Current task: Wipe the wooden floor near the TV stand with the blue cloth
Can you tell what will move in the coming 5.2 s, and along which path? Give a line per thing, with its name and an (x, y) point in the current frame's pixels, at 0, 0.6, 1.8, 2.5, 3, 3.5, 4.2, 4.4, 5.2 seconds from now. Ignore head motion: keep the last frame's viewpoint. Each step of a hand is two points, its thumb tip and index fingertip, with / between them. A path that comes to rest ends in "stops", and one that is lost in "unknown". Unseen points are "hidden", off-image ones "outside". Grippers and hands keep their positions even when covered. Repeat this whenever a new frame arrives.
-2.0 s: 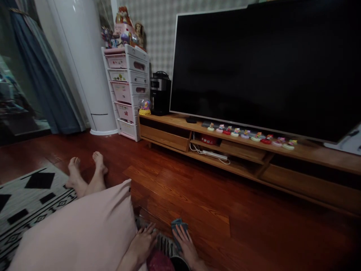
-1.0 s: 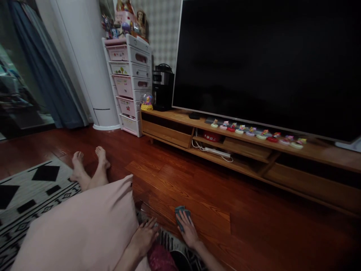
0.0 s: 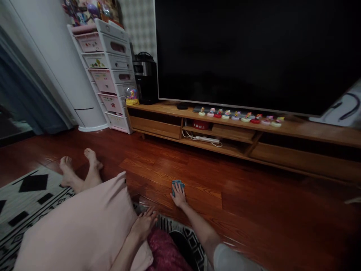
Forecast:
blue cloth: (178, 188) (175, 199) (161, 198) (165, 199) (163, 194) (178, 200) (178, 200) (158, 192) (144, 192)
left hand: (155, 220)/(158, 213) (168, 223)/(172, 205) (162, 205)/(167, 196) (166, 206)/(171, 198) (163, 201)/(168, 192) (178, 208)/(183, 200) (177, 208)/(183, 200) (159, 199)/(164, 190) (147, 196)/(149, 187)
right hand: (170, 195)/(171, 185) (197, 210)/(193, 199) (200, 210)/(193, 199) stops

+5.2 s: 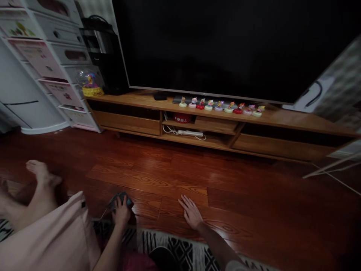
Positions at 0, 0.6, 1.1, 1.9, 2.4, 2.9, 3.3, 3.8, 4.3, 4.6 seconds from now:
blue cloth: (121, 202) (135, 195) (159, 203) (156, 202) (124, 201) (161, 200) (128, 201) (151, 198) (156, 203) (146, 195)
left hand: (125, 207)/(128, 195) (136, 206)/(140, 193) (155, 213)/(164, 200) (156, 211)/(161, 199) (128, 206)/(130, 195) (158, 211)/(165, 198) (133, 207)/(134, 196) (152, 207)/(156, 195) (155, 213)/(161, 200) (144, 207)/(151, 196)

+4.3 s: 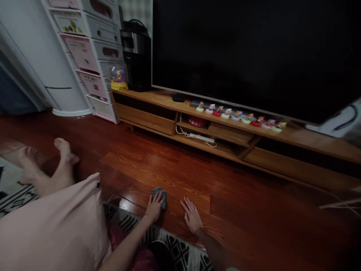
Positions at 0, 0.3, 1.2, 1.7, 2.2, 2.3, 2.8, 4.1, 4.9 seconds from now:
blue cloth: (159, 199) (150, 190) (148, 192) (171, 208) (136, 191) (145, 194) (156, 196) (164, 201) (166, 199)
left hand: (157, 208)/(164, 198) (147, 200)/(155, 191) (149, 200)/(154, 189) (170, 217)/(176, 207) (138, 199)/(142, 189) (146, 202)/(151, 192) (154, 204)/(161, 194) (161, 210)/(170, 199) (166, 207)/(171, 198)

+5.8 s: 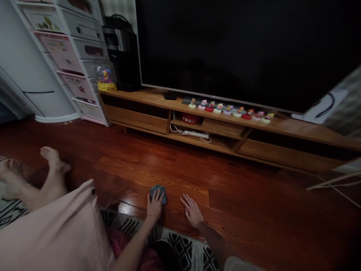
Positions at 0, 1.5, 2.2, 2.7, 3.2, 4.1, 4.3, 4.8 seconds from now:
blue cloth: (158, 195) (166, 202) (171, 206) (137, 196) (151, 193) (171, 210) (171, 207) (182, 216)
left hand: (157, 204)/(163, 194) (166, 209)/(171, 200) (172, 214)/(177, 204) (142, 201)/(143, 192) (153, 202)/(157, 191) (159, 215)/(162, 196) (137, 218)/(140, 202) (140, 237)/(141, 219)
right hand: (188, 210)/(180, 198) (187, 210)/(180, 198) (187, 210)/(180, 198) (187, 210)/(180, 198) (187, 211)/(180, 198) (174, 210)/(170, 198) (157, 217)/(158, 200) (173, 229)/(175, 209)

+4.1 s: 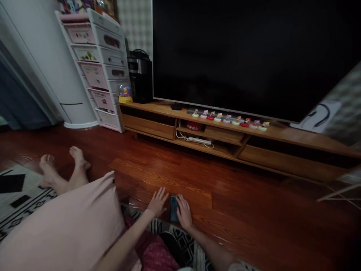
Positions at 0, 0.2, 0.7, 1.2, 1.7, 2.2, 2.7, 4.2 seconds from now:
blue cloth: (175, 209) (176, 207) (185, 215) (185, 197) (179, 206) (177, 207) (176, 193) (169, 194)
left hand: (164, 210)/(168, 194) (146, 210)/(149, 197) (148, 226)/(148, 212) stops
right hand: (178, 209)/(174, 197) (162, 215)/(163, 199) (177, 227)/(179, 208) (179, 206)/(178, 192) (176, 215)/(173, 199) (173, 219)/(169, 208) (170, 201)/(170, 188) (165, 205)/(162, 192)

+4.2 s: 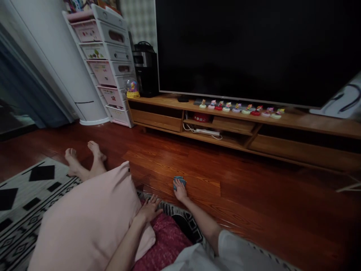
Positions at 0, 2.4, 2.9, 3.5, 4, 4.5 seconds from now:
blue cloth: (179, 184) (183, 192) (184, 184) (182, 182) (182, 183) (208, 203)
right hand: (176, 193)/(172, 182) (181, 202)/(176, 190) (179, 191)/(177, 179) (176, 190)/(175, 178) (178, 191)/(175, 179) (205, 213)/(201, 198)

